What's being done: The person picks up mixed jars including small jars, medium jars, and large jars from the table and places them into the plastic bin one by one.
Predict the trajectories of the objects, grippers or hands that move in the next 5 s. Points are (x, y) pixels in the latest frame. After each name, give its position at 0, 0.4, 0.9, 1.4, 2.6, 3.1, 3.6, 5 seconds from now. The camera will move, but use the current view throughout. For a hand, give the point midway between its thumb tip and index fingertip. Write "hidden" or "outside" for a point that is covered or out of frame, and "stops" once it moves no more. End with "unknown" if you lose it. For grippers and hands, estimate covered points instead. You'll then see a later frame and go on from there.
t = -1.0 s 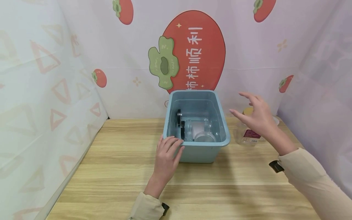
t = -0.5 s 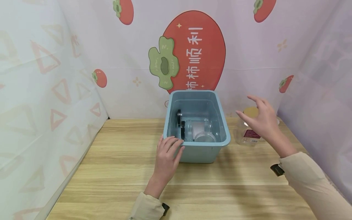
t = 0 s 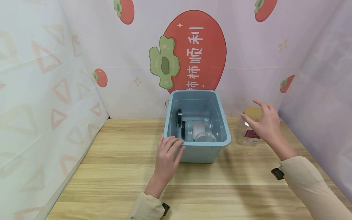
right hand: (249, 108) (252, 112) (254, 116) (254, 116) (247, 115) (246, 114) (247, 114) (243, 115)

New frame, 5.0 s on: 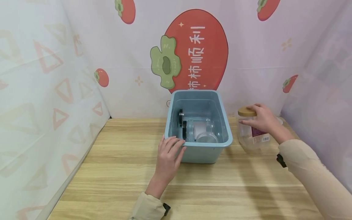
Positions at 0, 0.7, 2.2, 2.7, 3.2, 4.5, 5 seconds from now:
large clear jar with gold lid and purple label: (253, 129) (253, 126) (256, 115) (256, 111) (254, 106) (243, 97) (238, 94)
right hand: (245, 115) (244, 111) (243, 101) (242, 97) (239, 93) (230, 83) (225, 80)

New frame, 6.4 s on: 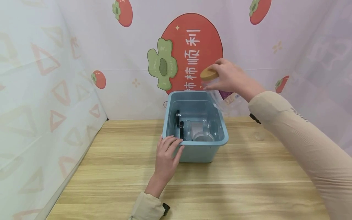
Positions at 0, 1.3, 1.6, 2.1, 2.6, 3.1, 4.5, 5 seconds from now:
large clear jar with gold lid and purple label: (221, 91) (208, 96) (205, 97) (203, 100) (201, 102) (199, 103) (191, 110) (191, 110)
right hand: (207, 79) (194, 85) (191, 87) (187, 91) (185, 94) (184, 97) (205, 92) (215, 92)

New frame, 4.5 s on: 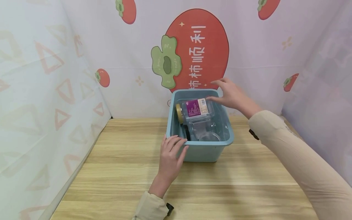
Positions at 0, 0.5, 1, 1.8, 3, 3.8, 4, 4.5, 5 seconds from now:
right hand: (210, 91) (220, 90) (227, 94) (236, 99) (256, 109) (265, 114) (267, 115) (271, 117) (273, 117)

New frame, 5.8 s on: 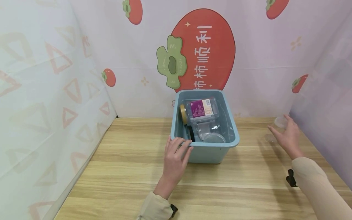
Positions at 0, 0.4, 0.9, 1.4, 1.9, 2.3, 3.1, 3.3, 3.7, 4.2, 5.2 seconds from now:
small clear jar with translucent lid: (276, 130) (276, 130) (276, 130) (274, 129) (272, 127) (271, 124) (270, 121) (268, 120) (267, 118) (264, 115) (259, 110)
right hand: (280, 120) (279, 120) (278, 120) (275, 118) (273, 115) (271, 112) (268, 109) (266, 108) (264, 107) (260, 105) (253, 101)

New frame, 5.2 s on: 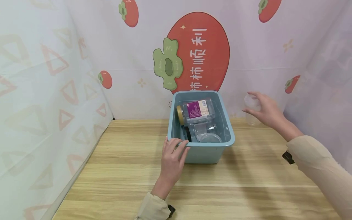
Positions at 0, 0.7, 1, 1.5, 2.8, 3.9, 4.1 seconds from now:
small clear jar with translucent lid: (253, 110) (248, 107) (246, 106) (242, 105) (232, 104) (223, 106) (220, 106)
right hand: (247, 101) (243, 99) (240, 98) (236, 97) (226, 95) (215, 97) (213, 98)

